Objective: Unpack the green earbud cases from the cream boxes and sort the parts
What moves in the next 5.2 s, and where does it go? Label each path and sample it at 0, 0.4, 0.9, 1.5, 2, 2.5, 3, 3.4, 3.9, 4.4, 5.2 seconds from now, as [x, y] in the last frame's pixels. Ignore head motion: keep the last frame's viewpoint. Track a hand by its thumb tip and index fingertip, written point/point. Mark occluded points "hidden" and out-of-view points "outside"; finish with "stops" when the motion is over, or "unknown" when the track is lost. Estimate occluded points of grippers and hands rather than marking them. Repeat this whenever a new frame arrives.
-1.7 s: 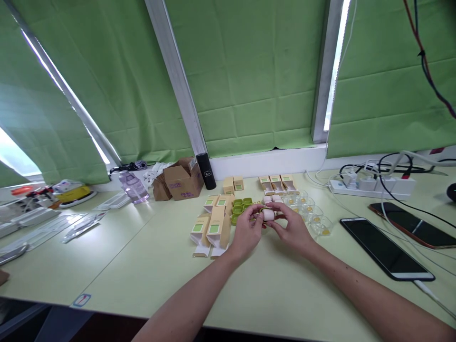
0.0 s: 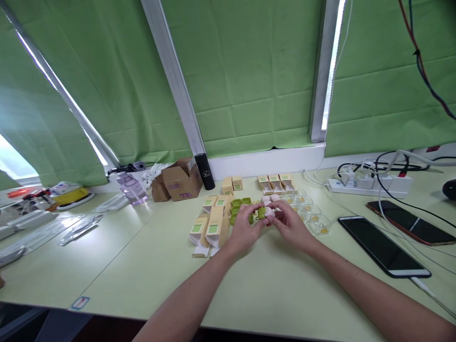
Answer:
pale pink earbud case insert: [270, 213] [271, 211] [283, 201] [283, 198] [282, 202] [281, 216] stops
green earbud case: [261, 213] [261, 210] [253, 206] [252, 205] [252, 205] [252, 206] [253, 206] [253, 205] [255, 205] [262, 207] [270, 211]
left hand: [269, 218]/[265, 206] [266, 214]/[263, 205] [255, 207]/[251, 198] [255, 208]/[249, 196] [254, 207]/[249, 196] [255, 207]/[249, 196] [254, 208]/[249, 196] [255, 207]/[249, 196] [257, 209]/[251, 199] [265, 215]/[256, 203] [267, 214]/[261, 209]
right hand: [268, 215]/[267, 210] [268, 212]/[266, 209] [287, 197]/[278, 200] [282, 201]/[283, 193] [285, 208]/[279, 194] [294, 220]/[286, 221] [292, 219]/[284, 218] [292, 218]/[283, 217] [288, 212]/[282, 209] [271, 222]/[268, 203] [271, 220]/[271, 205]

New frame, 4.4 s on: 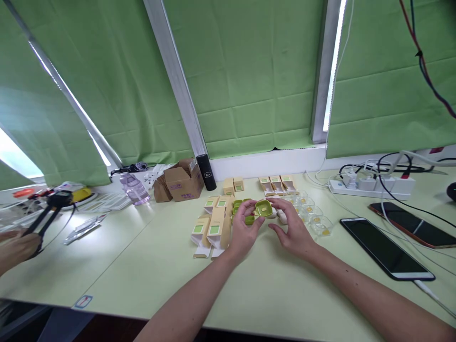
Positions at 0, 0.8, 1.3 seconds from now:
green earbud case: [263, 208] [271, 212] [271, 214]

